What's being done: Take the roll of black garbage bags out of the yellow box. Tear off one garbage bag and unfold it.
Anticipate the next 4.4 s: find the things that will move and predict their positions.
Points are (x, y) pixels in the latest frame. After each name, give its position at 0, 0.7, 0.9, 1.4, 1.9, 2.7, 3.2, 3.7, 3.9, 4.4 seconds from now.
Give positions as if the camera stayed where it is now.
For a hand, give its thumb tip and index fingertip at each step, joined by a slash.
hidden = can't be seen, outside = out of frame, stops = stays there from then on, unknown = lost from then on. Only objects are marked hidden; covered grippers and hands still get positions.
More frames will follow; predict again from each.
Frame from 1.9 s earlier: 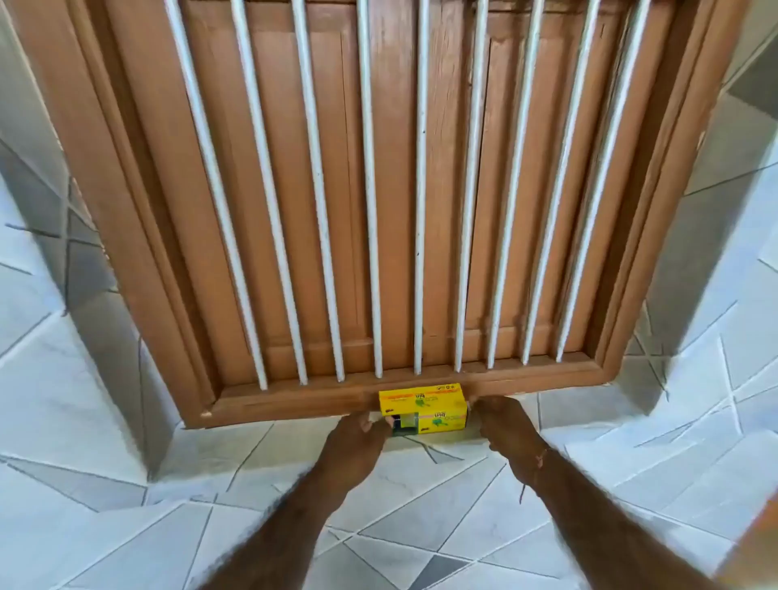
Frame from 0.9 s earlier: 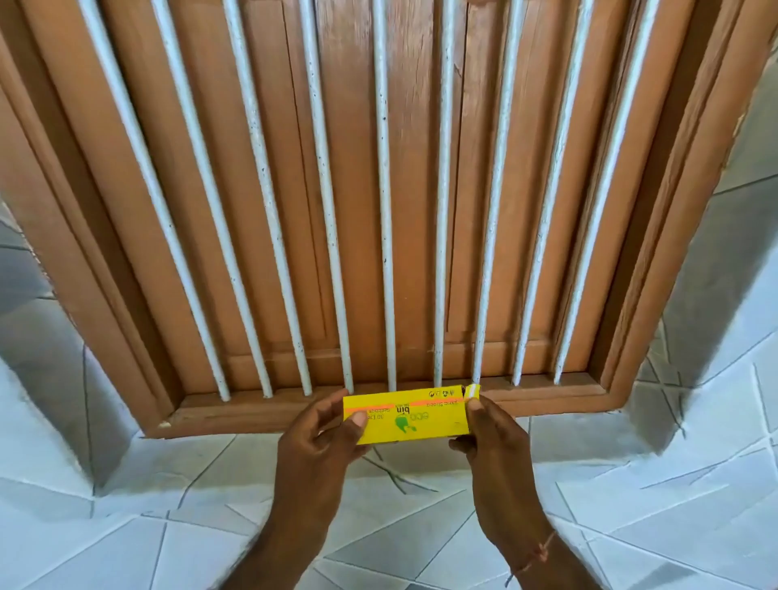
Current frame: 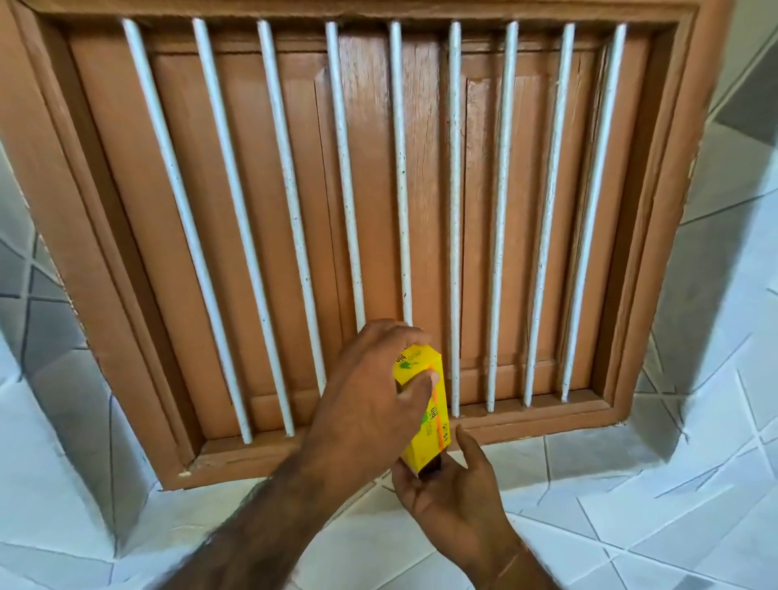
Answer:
yellow cardboard box: (423, 408) (312, 471) (319, 478) (261, 492) stops
roll of black garbage bags: (430, 466) (456, 449) (431, 464) (385, 485) (401, 487) (461, 500) (456, 485) (475, 492) (487, 489) (457, 495)
black garbage bag: hidden hidden hidden hidden hidden (297, 475) (335, 526) (338, 494) (340, 497) (333, 578)
left hand: (430, 367)/(433, 331) (275, 447)/(274, 451) (281, 449)/(274, 450) (388, 477)/(395, 451) (353, 443)/(373, 452) (147, 426)/(165, 413) (399, 444)/(393, 474) (342, 426)/(338, 449) (306, 434)/(301, 459) (369, 471)/(371, 438)
right hand: (449, 428)/(408, 429) (476, 435)/(466, 431) (450, 444)/(442, 439) (386, 455)/(394, 425) (381, 464)/(363, 470) (426, 479)/(420, 458) (420, 474)/(396, 441) (432, 478)/(426, 450) (442, 463)/(440, 443) (410, 475)/(400, 436)

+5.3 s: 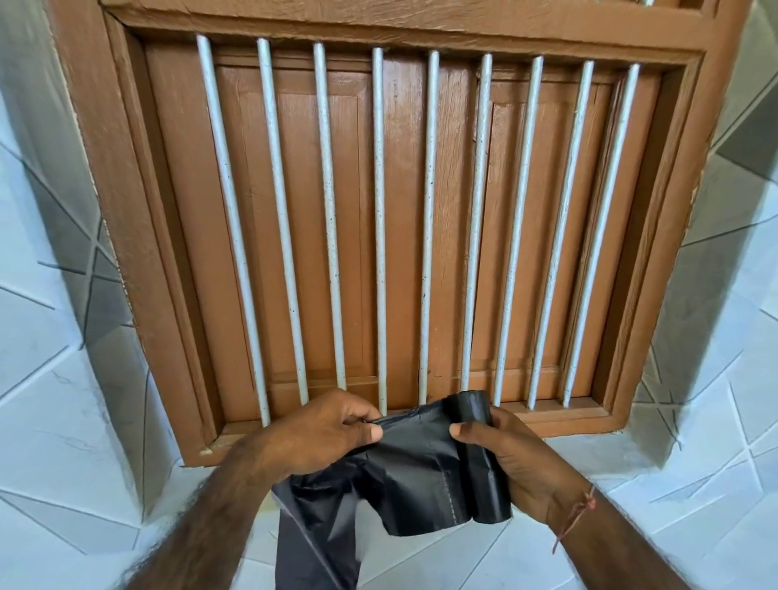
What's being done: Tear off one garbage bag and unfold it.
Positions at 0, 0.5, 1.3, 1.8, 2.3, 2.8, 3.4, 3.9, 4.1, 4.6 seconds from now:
yellow cardboard box: (311, 451) (311, 451) (311, 451) (311, 451) (351, 460) (397, 447) (377, 444) (385, 442) (378, 438) (381, 432)
roll of black garbage bags: (483, 456) (472, 434) (448, 427) (507, 430) (467, 440) (481, 383) (444, 418) (443, 416) (432, 421) (415, 421)
black garbage bag: (359, 487) (402, 501) (403, 497) (308, 555) (317, 554) (358, 549) (360, 542) (374, 533) (380, 531) (385, 526)
left hand: (388, 425)/(386, 443) (419, 411)/(408, 446) (399, 409)/(407, 427) (329, 463)/(326, 432) (361, 459)/(385, 437) (404, 481)/(405, 412) (402, 470)/(394, 402) (412, 460)/(408, 396) (411, 464)/(403, 400) (411, 464)/(399, 397)
right hand: (448, 433)/(442, 417) (433, 395)/(443, 397) (412, 390)/(427, 389) (506, 378)/(499, 391) (466, 426)/(461, 401) (473, 370)/(484, 354) (414, 426)/(436, 395) (421, 422)/(423, 394) (423, 409)/(443, 377) (421, 413)/(439, 372)

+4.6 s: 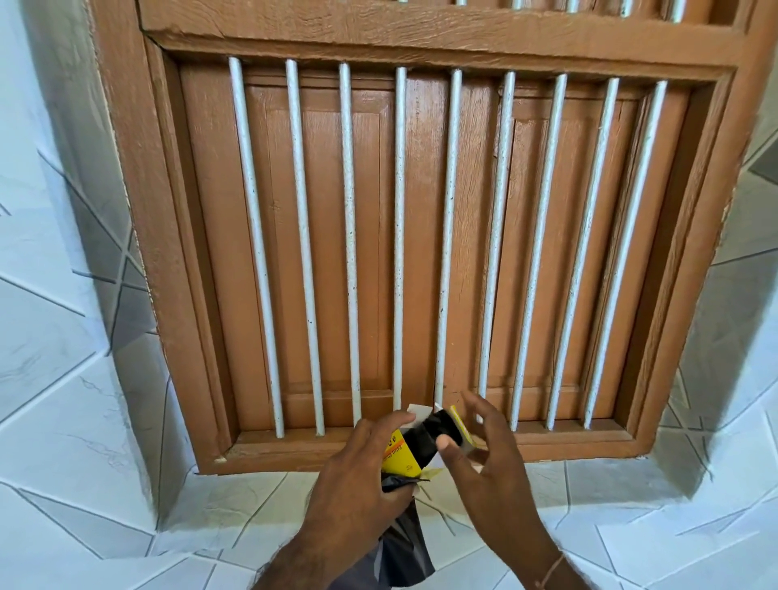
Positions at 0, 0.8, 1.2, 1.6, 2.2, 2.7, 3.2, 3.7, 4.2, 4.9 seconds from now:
yellow cardboard box: (401, 455) (417, 456) (415, 451) (412, 446) (423, 448) (430, 436) (439, 439) (438, 443) (436, 446) (427, 440)
black garbage bag: (399, 547) (409, 547) (409, 543) (410, 544) (418, 554) (418, 547) (399, 545) (403, 536) (398, 541) (392, 537)
left hand: (426, 483)/(415, 413) (439, 491)/(425, 419) (441, 486)/(429, 423) (443, 481)/(420, 411) (448, 465)/(421, 393) (448, 454)/(428, 394) (408, 471)/(383, 431) (395, 459)/(392, 430) (392, 463)/(385, 430) (393, 462)/(386, 432)
right hand: (437, 431)/(456, 389) (474, 420)/(476, 410) (436, 445)/(457, 431) (428, 444)/(433, 435) (442, 440)/(451, 428) (422, 443)/(445, 417) (479, 424)/(484, 413) (488, 425)/(486, 426) (491, 429)/(484, 427) (475, 440)/(466, 429)

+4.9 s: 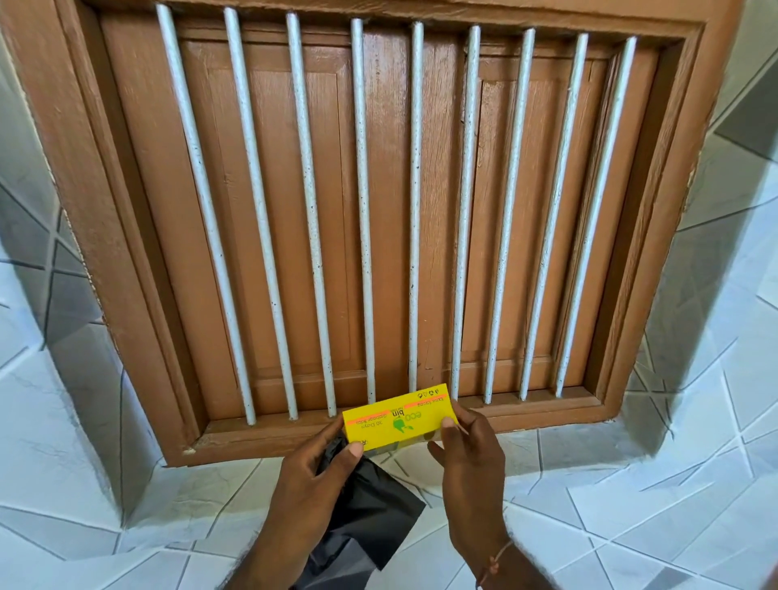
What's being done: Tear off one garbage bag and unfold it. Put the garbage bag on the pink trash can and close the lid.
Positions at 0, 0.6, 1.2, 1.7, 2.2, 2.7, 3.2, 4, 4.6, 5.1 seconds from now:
yellow cardboard box: (399, 418) (419, 448) stops
black garbage bag: (365, 517) (328, 530) (312, 469) outside outside hidden hidden hidden hidden hidden
left hand: (364, 443)/(358, 413) (325, 441)/(327, 467) (289, 352)/(312, 371) (115, 335)/(128, 352) outside unknown
right hand: (447, 415)/(439, 405) (451, 433)/(456, 437) (288, 578)/(297, 569) outside outside unknown

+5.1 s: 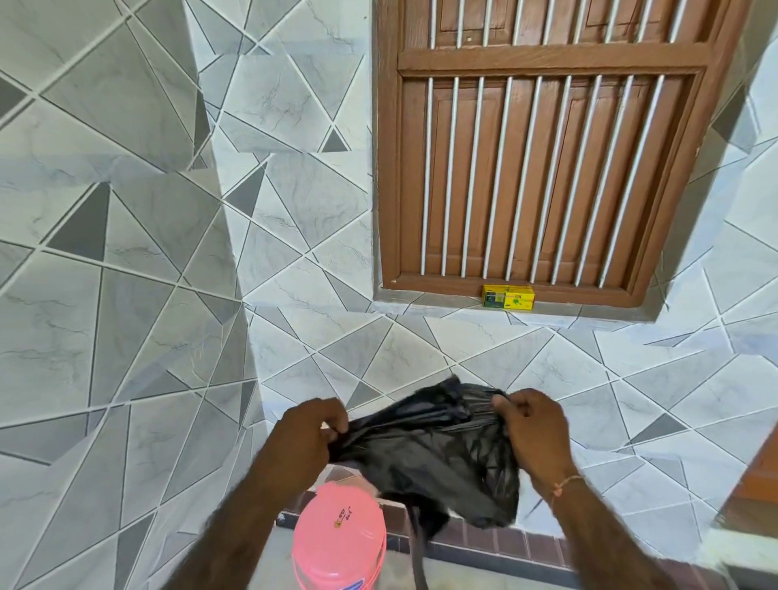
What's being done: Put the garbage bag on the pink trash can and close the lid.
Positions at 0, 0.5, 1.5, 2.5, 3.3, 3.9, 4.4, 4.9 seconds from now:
black garbage bag: (435, 456) (428, 447) (394, 451) (431, 512) (452, 528) (350, 470) (298, 411) (271, 407)
left hand: (330, 434)/(347, 435) (324, 400)/(321, 373) (293, 429)/(291, 401) (318, 485)/(321, 458) (358, 509)/(360, 448) (251, 442)/(250, 439) (207, 406)/(208, 399) (200, 416)/(195, 393)
right hand: (492, 397)/(499, 414) (533, 414)/(544, 399) (508, 437)/(498, 423) (534, 501)/(536, 488) (527, 502)/(527, 455) (425, 432)/(422, 384) (374, 416)/(375, 379) (325, 398)/(332, 367)

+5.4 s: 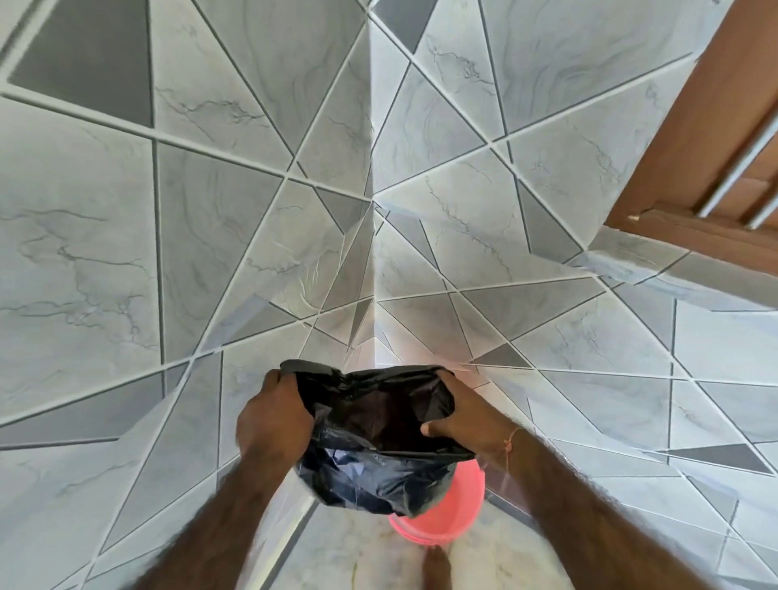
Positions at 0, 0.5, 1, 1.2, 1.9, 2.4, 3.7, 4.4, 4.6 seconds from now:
black garbage bag: (377, 432) (430, 443) (450, 428) (441, 439) (428, 470) (428, 500) (431, 473) stops
left hand: (297, 400)/(295, 377) (382, 429)/(384, 399) (400, 446)/(386, 416) (396, 463)/(394, 442) (412, 511)/(409, 459) (380, 517)/(375, 485) (397, 434)/(391, 447) (395, 437)/(394, 458) (393, 440)/(393, 457)
right hand: (419, 432)/(422, 378) (465, 424)/(479, 377) (503, 442)/(509, 402) (486, 454)/(490, 414) (450, 496)/(452, 461) (495, 515)/(492, 504) (453, 435)/(461, 446) (478, 453)/(479, 456) (495, 474)/(485, 474)

